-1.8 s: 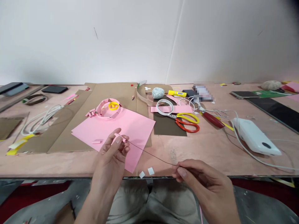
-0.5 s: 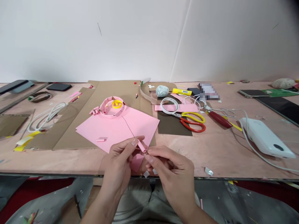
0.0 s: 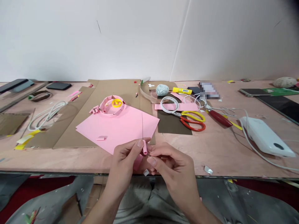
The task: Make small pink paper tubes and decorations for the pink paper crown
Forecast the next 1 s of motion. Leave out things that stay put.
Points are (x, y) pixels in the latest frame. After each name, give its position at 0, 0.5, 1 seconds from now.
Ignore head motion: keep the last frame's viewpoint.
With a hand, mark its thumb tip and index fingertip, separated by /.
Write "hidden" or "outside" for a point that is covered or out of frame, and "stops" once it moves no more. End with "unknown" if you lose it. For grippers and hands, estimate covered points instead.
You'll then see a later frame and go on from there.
thin metal wire: (143, 132) (140, 131) (125, 126)
left hand: (143, 141)/(150, 149) (145, 142)/(148, 144) (144, 146)/(145, 145)

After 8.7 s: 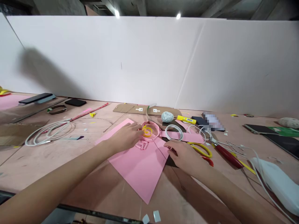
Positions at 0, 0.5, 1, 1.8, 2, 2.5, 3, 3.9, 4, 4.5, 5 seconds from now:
thin metal wire: hidden (162, 150) (157, 151) (157, 150) (159, 139) hidden hidden (159, 151) (158, 152) (159, 146) (157, 143)
pink paper crown: (149, 131) (130, 122) (99, 148) (103, 144) stops
small pink paper tube: hidden (135, 129) (135, 129) (132, 127) (140, 136) hidden hidden hidden hidden (135, 137) (137, 134)
left hand: (142, 137)/(144, 137) (120, 132)/(121, 135) (99, 155)/(103, 152) (134, 128)/(136, 126) (141, 138)/(144, 129) (149, 147)/(160, 141) (149, 148)/(156, 143) (129, 135)/(133, 137) (129, 137)/(134, 139) (132, 139)/(134, 138) (141, 131)/(139, 132)
right hand: (171, 149)/(164, 150) (172, 148)/(165, 142) (169, 149)/(165, 143) (172, 149)/(165, 142) (169, 148)/(164, 140) (153, 146)/(151, 150) (152, 149)/(152, 154) (168, 141)/(173, 150) (167, 142)/(174, 151) (163, 152)/(165, 156) (165, 146)/(162, 144)

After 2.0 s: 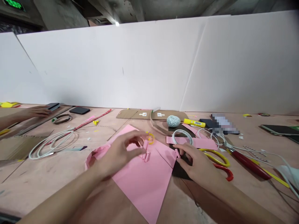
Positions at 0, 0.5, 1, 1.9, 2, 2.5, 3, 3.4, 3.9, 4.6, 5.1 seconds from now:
thin metal wire: (166, 146) hidden hidden (167, 159) (166, 160) (166, 153) (164, 151) (164, 151) (159, 152) (162, 159) (162, 158)
small pink paper tube: (145, 144) hidden hidden hidden hidden (139, 144) (141, 142) (143, 139) (145, 145) (151, 155) (154, 154)
left hand: (146, 147)/(149, 136) (156, 157)/(169, 151) (156, 157)/(164, 152) (133, 143)/(138, 145) (133, 145)/(139, 146) (137, 147)/(138, 145) (145, 138)/(144, 139) (147, 140)/(141, 143) (148, 150)/(144, 145) (157, 160)/(157, 158) (160, 158)/(158, 152)
right hand: (178, 156)/(171, 147) (160, 156)/(158, 161) (159, 160)/(160, 165) (176, 148)/(183, 158) (175, 149)/(184, 159) (172, 161)/(174, 166) (174, 155)/(170, 151) (171, 157)/(166, 151) (170, 161)/(165, 159) (166, 162)/(165, 161) (164, 162)/(164, 161)

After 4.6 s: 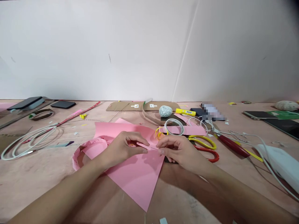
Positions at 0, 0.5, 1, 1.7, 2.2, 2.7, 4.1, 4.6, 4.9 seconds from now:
thin metal wire: (153, 148) (153, 147) (150, 136) (150, 138) (151, 140) (149, 142) hidden hidden hidden
small pink paper tube: (143, 146) (146, 144) hidden hidden hidden hidden (174, 143) hidden hidden
left hand: (148, 150)/(148, 148) (151, 147)/(149, 143) (128, 118)/(126, 120) (143, 138)/(131, 136) (141, 131)/(139, 134) (140, 129)/(140, 131) (123, 121)/(128, 122) (143, 145)/(141, 147) (142, 143)/(141, 147)

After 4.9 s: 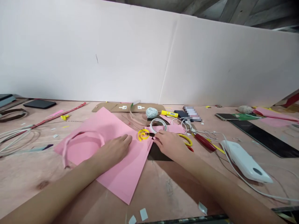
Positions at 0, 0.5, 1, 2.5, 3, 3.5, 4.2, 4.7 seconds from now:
bunch of small pink paper tubes: hidden hidden (110, 145) (109, 154) (109, 152) (112, 151) hidden hidden
left hand: (127, 144)/(126, 148) (125, 141)/(127, 146) (119, 128)/(119, 138) (127, 139)/(117, 149) (127, 136)/(120, 145) (128, 137)/(121, 146) (130, 143)/(126, 153) (128, 143)/(125, 154)
right hand: (155, 139)/(157, 142) (156, 140)/(152, 138) (161, 143)/(155, 144) unknown

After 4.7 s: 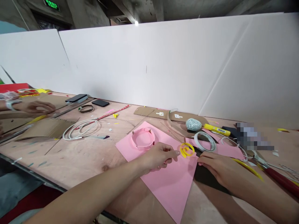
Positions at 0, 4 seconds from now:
pink paper crown: (143, 139) (98, 144)
left hand: (183, 151)/(175, 161) (125, 151)/(126, 146)
right hand: (205, 161)/(197, 161) (223, 155)/(210, 148)

